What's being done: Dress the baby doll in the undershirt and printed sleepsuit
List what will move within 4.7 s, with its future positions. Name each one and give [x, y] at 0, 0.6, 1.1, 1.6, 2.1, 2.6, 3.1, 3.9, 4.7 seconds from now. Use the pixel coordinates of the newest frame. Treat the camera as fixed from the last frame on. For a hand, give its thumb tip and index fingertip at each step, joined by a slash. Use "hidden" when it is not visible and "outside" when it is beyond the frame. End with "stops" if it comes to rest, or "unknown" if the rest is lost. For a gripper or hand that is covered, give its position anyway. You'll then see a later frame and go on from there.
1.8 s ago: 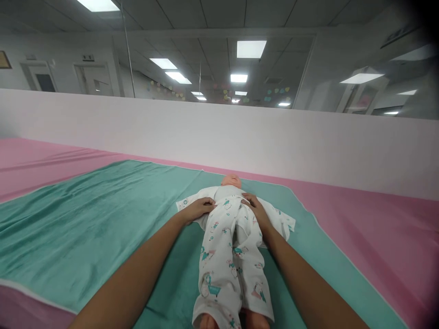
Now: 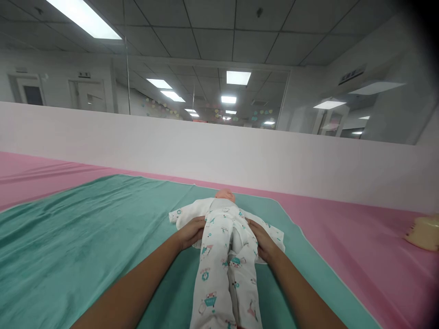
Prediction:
baby doll: [226, 236] [226, 235] [226, 239] [224, 240] [224, 237] [222, 233] [223, 233] [223, 237] [226, 225]
printed sleepsuit pants: [227, 261] [228, 261] [226, 266] [225, 273] [221, 264] [221, 260] [223, 257] [223, 260] [227, 239]
right hand: [246, 223]/[243, 222] [246, 223]/[252, 229] [246, 222]/[246, 221] [246, 221]/[245, 224] [242, 222]/[240, 223] [235, 215]/[235, 218] [234, 207]/[237, 214] [240, 226]/[236, 225] [244, 217]/[235, 217]

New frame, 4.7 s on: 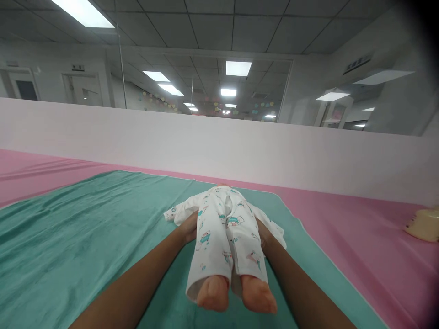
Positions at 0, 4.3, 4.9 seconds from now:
printed sleepsuit pants: [227, 233] [219, 241] [217, 249]
left hand: [212, 212]/[218, 214] [207, 211]/[211, 212] [201, 204]/[203, 204]
right hand: [244, 212]/[235, 211] [236, 216]/[232, 210] [240, 207]/[236, 206]

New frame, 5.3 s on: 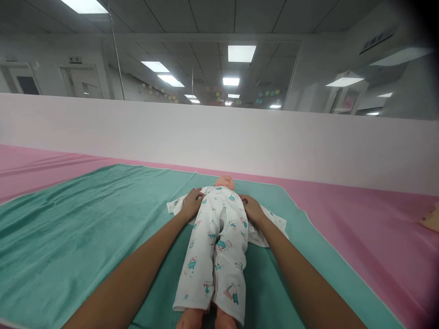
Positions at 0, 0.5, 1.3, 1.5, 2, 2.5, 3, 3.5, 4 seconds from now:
baby doll: [222, 218] [222, 219] [221, 227] stops
printed sleepsuit pants: [217, 240] [218, 241] [216, 250] [216, 249] [218, 248] [219, 258] [219, 258] [221, 261] [224, 266]
left hand: [204, 196]/[205, 199] [203, 195]/[207, 192] [188, 309]/[196, 299] outside/[192, 314] outside outside outside/[188, 328] outside outside

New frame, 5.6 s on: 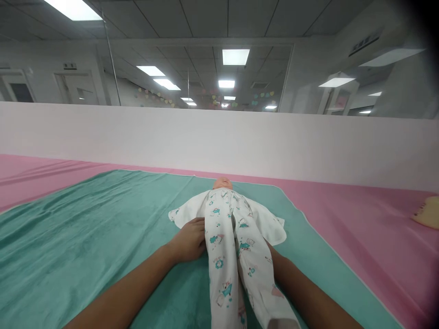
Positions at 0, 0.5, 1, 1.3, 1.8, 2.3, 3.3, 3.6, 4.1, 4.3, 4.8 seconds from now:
printed sleepsuit pants: [232, 251] [237, 255] [225, 267] stops
printed sleepsuit top: [224, 207] [224, 207] [226, 209] [225, 209] [224, 209] [223, 211] [217, 214] [218, 214] [222, 214] stops
left hand: [209, 240]/[218, 240] [202, 241]/[209, 248] [199, 219]/[205, 220] [207, 201]/[209, 196] [209, 197]/[209, 200] [196, 199]/[193, 202] [215, 202]/[216, 212] [220, 206]/[217, 220] [217, 188]/[220, 187] [222, 190]/[222, 195] [226, 188]/[227, 190]

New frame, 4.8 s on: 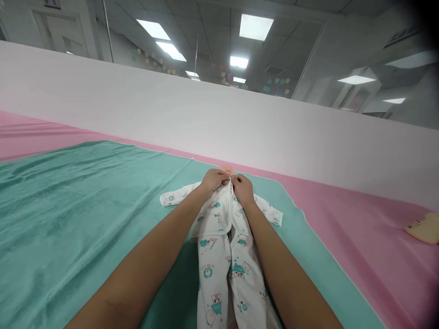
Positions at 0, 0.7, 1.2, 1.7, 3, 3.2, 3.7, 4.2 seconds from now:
left hand: [230, 176]/[230, 179] [229, 180]/[228, 182] [227, 181]/[229, 180] [226, 180]/[225, 175] [227, 195]/[227, 195] [225, 192]/[224, 193] [225, 192]/[225, 193] [226, 192]/[227, 195]
right hand: [234, 176]/[233, 183] [232, 184]/[231, 184] [230, 186]/[227, 186] [230, 185]/[230, 179] [224, 204]/[230, 200] [229, 202]/[231, 200] [234, 197]/[232, 198] [236, 198]/[232, 196]

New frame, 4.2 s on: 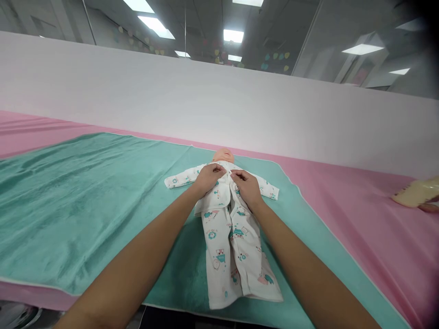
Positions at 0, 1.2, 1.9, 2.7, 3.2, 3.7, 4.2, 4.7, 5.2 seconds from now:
left hand: [225, 171]/[226, 174] [224, 174]/[226, 171] [222, 174]/[232, 167] [217, 170]/[225, 167] [219, 181]/[225, 180] [229, 190]/[228, 189] [229, 186]/[230, 188] [231, 185]/[232, 187] [233, 187]/[232, 188]
right hand: [234, 175]/[231, 174] [230, 177]/[226, 179] [233, 177]/[227, 175] [232, 179]/[228, 171] [230, 187]/[232, 186] [236, 188]/[236, 191] [236, 188]/[234, 189] [234, 188]/[234, 188] [238, 191]/[234, 189]

